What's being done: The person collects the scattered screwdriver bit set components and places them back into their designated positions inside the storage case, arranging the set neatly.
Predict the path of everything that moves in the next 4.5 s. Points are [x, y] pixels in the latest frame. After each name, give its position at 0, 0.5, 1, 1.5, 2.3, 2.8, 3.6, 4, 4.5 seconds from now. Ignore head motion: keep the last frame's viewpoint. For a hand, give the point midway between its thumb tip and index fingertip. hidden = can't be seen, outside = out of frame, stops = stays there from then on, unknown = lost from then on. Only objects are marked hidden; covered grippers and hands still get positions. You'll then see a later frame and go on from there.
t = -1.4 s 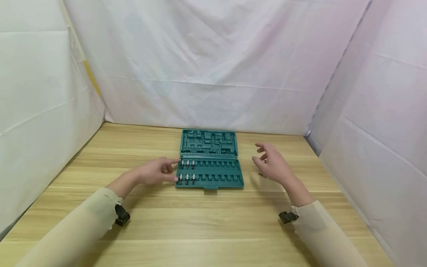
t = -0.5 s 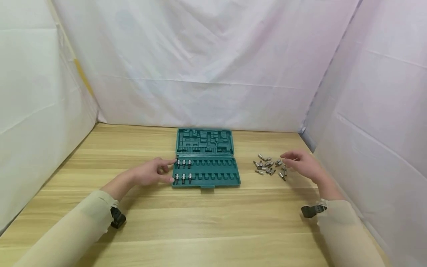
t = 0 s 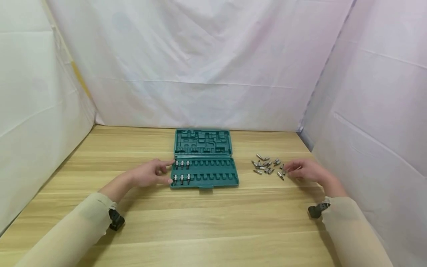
silver screwdriver bit socket: [284, 173] [284, 174] [285, 173] [271, 160] [232, 154] [216, 154] [198, 155] [196, 158] [193, 161]
right hand: [288, 174] [287, 176] [288, 175] [274, 159] [231, 154] [216, 154] [198, 155] [195, 158] [192, 161]

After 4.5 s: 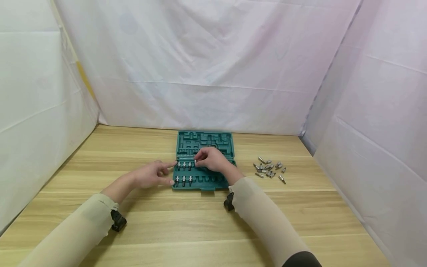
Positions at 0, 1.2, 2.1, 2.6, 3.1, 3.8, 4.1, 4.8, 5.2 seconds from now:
right hand: [194, 163] [195, 165] [194, 166] [194, 166] [194, 165] [195, 165] [195, 164] [202, 165] [216, 167]

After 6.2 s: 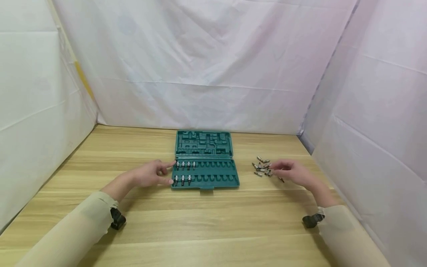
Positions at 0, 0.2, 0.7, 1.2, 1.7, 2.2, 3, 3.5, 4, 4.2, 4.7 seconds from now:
silver screwdriver bit socket: [282, 179] [282, 179] [280, 177] [280, 177] [277, 169] [261, 162] [232, 157] [218, 156] [209, 157] [205, 157] [200, 163]
right hand: [273, 171] [279, 174] [281, 177] [282, 180] [277, 171] [262, 163] [232, 157] [218, 157] [208, 157] [205, 157] [199, 163]

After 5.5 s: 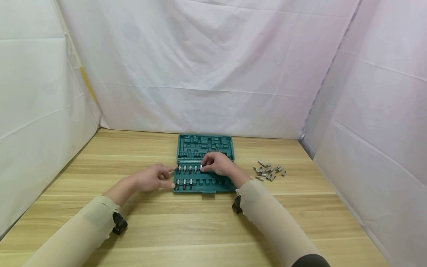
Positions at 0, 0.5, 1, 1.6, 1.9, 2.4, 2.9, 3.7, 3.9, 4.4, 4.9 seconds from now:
right hand: [201, 168] [201, 169] [201, 168] [201, 169] [201, 169] [201, 170] [201, 169] [211, 162] [222, 162] [261, 161] [286, 167]

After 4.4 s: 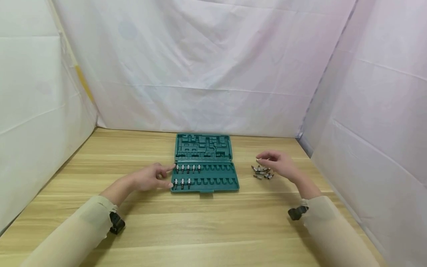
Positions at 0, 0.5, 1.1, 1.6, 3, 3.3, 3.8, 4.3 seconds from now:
silver screwdriver bit socket: [281, 172] [281, 172] [281, 172] [281, 173] [238, 160] [229, 159] [215, 160] [207, 162]
right hand: [259, 160] [284, 166] [284, 174] [282, 174] [238, 160] [229, 159] [215, 160] [206, 162]

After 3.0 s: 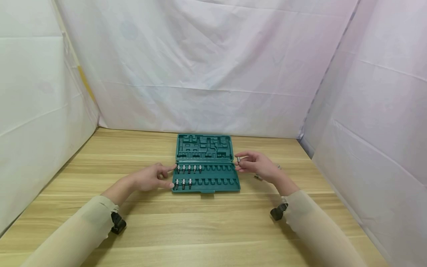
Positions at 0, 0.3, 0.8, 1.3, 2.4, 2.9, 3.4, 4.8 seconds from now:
silver screwdriver bit socket: [239, 160] [230, 159] [217, 160] [208, 162] [206, 168] stops
right hand: [239, 160] [230, 160] [216, 160] [207, 163] [205, 168] stops

